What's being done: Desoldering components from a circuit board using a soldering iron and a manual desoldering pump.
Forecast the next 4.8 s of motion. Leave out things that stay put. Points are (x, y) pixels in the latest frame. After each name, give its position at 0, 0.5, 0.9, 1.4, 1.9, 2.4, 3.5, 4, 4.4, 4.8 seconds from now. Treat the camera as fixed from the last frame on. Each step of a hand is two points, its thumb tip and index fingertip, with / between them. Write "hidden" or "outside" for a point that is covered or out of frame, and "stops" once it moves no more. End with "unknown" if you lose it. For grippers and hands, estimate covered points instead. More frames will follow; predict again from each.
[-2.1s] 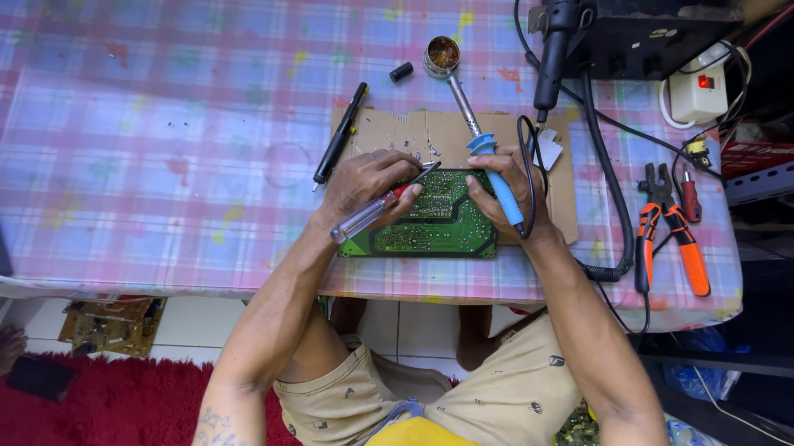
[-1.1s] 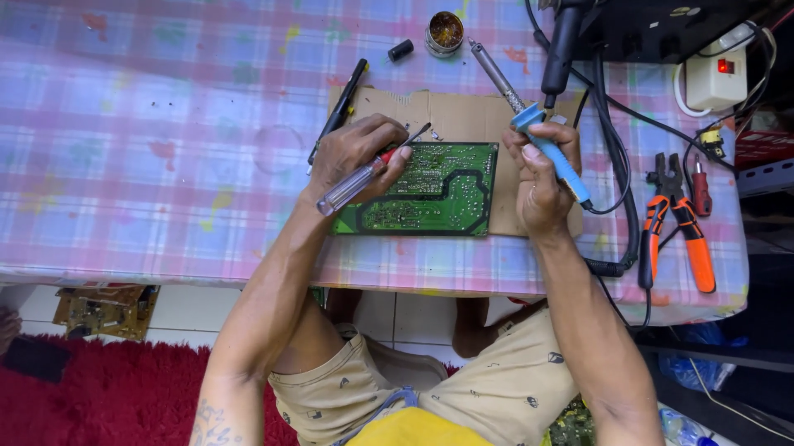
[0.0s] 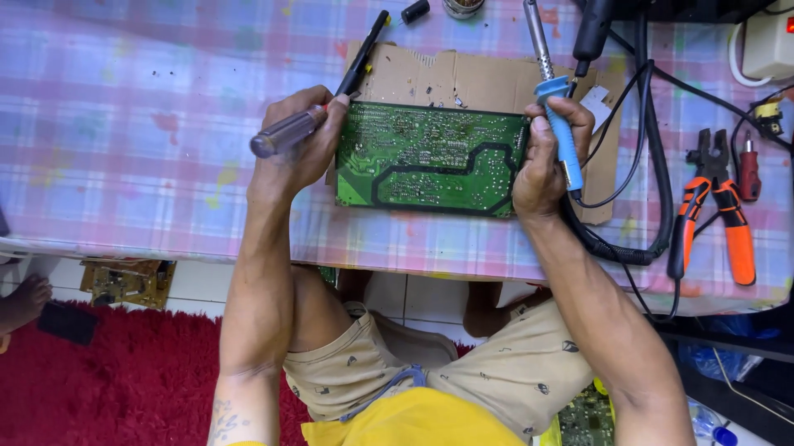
green circuit board: (431, 159) (443, 143) (440, 152) (437, 140) (439, 142) stops
blue soldering iron: (553, 93) (551, 86) (607, 107) (597, 152) (586, 150) (582, 147) (580, 151) stops
clear-handled screwdriver: (309, 120) (330, 122) (326, 123) (316, 124) (321, 123) stops
left hand: (340, 98)/(339, 120) (352, 85)/(361, 97) (349, 88)/(361, 103) (338, 82)/(354, 100) (341, 84)/(357, 102) stops
right hand: (545, 123)/(553, 103) (541, 119)/(545, 96) (616, 131)/(632, 96) (618, 151)/(621, 139) (605, 146)/(601, 139) (602, 146)/(596, 138) (597, 150)/(593, 142) stops

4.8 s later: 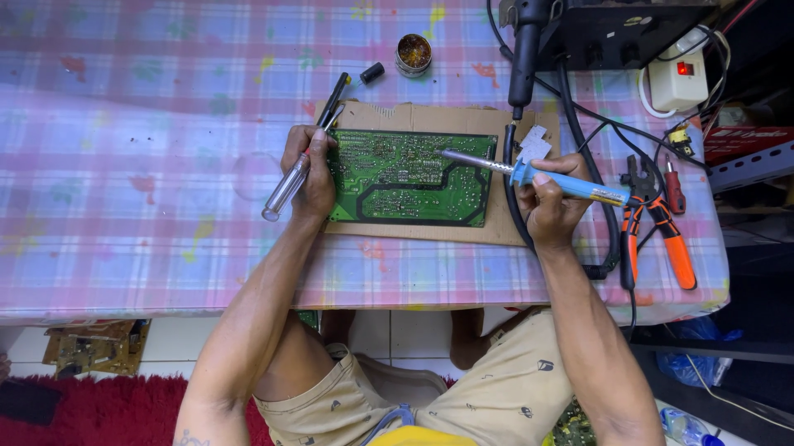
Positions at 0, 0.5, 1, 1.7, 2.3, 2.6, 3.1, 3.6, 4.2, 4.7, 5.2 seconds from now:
green circuit board: (409, 177) (409, 177) (410, 179) (411, 179) (410, 179) (410, 180) (412, 181) (412, 180) (411, 183) (406, 195) (407, 200)
blue soldering iron: (526, 173) (529, 169) (531, 171) (531, 174) (531, 178) (532, 176) (529, 176) (528, 178) (529, 133) (543, 125) (525, 164)
black and yellow desoldering pump: (325, 118) (325, 118) (325, 118) (325, 118) (325, 118) (325, 118) (325, 118) (325, 118) (325, 118) (325, 118) (292, 130)
left hand: (318, 129)/(332, 146) (318, 130)/(331, 146) (320, 130)/(332, 147) (320, 131)/(332, 147) (319, 132)/(331, 148) (322, 133)/(333, 149) (323, 133)/(333, 149) (325, 132)/(335, 147) (337, 136)/(339, 153) (332, 148)/(331, 166) (340, 152)/(338, 161)
right hand: (538, 172)/(535, 165) (544, 169)/(540, 163) (546, 169)/(542, 162) (546, 170)/(543, 164) (546, 176)/(542, 170) (546, 172)/(542, 166) (546, 173)/(543, 168) (541, 173)/(537, 170) (558, 131)/(551, 120) (574, 128)/(568, 119) (542, 153)/(538, 156)

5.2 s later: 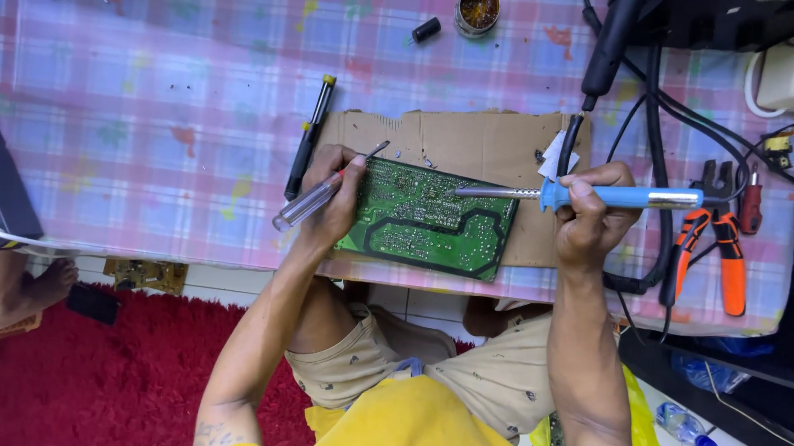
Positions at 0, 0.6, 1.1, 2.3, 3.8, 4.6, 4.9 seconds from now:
green circuit board: (427, 217) (434, 201) (435, 207) (427, 198) (441, 198) (453, 208) (456, 211)
blue soldering iron: (561, 195) (566, 194) (550, 200) (536, 198) (574, 174) (571, 174) (591, 162)
clear-handled screwdriver: (326, 188) (333, 183) (330, 189) (307, 177) (305, 190) (334, 203) (336, 204)
brown cardboard sheet: (449, 188) (429, 178) (441, 182) stops
black and yellow desoldering pump: (309, 139) (286, 149) stops
left hand: (360, 162)/(357, 170) (364, 154)/(364, 158) (365, 158)/(368, 167) (331, 150)/(348, 163) (335, 177)/(356, 158) (367, 184)/(382, 152) (366, 189)/(383, 158)
right hand: (583, 186)/(577, 188) (589, 187)/(582, 189) (564, 185)/(556, 195) (548, 186)/(544, 192) (594, 183)/(595, 171) (597, 168)/(587, 158) (628, 164)/(613, 157)

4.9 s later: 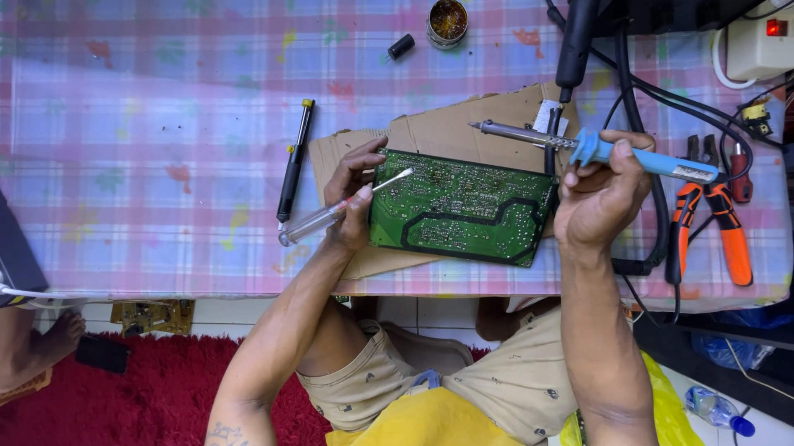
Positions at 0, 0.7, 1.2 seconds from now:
green circuit board: (459, 207) (479, 232) (478, 236)
clear-handled screwdriver: (341, 208) (369, 212) (351, 199)
left hand: (369, 191)/(384, 161) (404, 199)/(403, 150) (387, 189)/(390, 144)

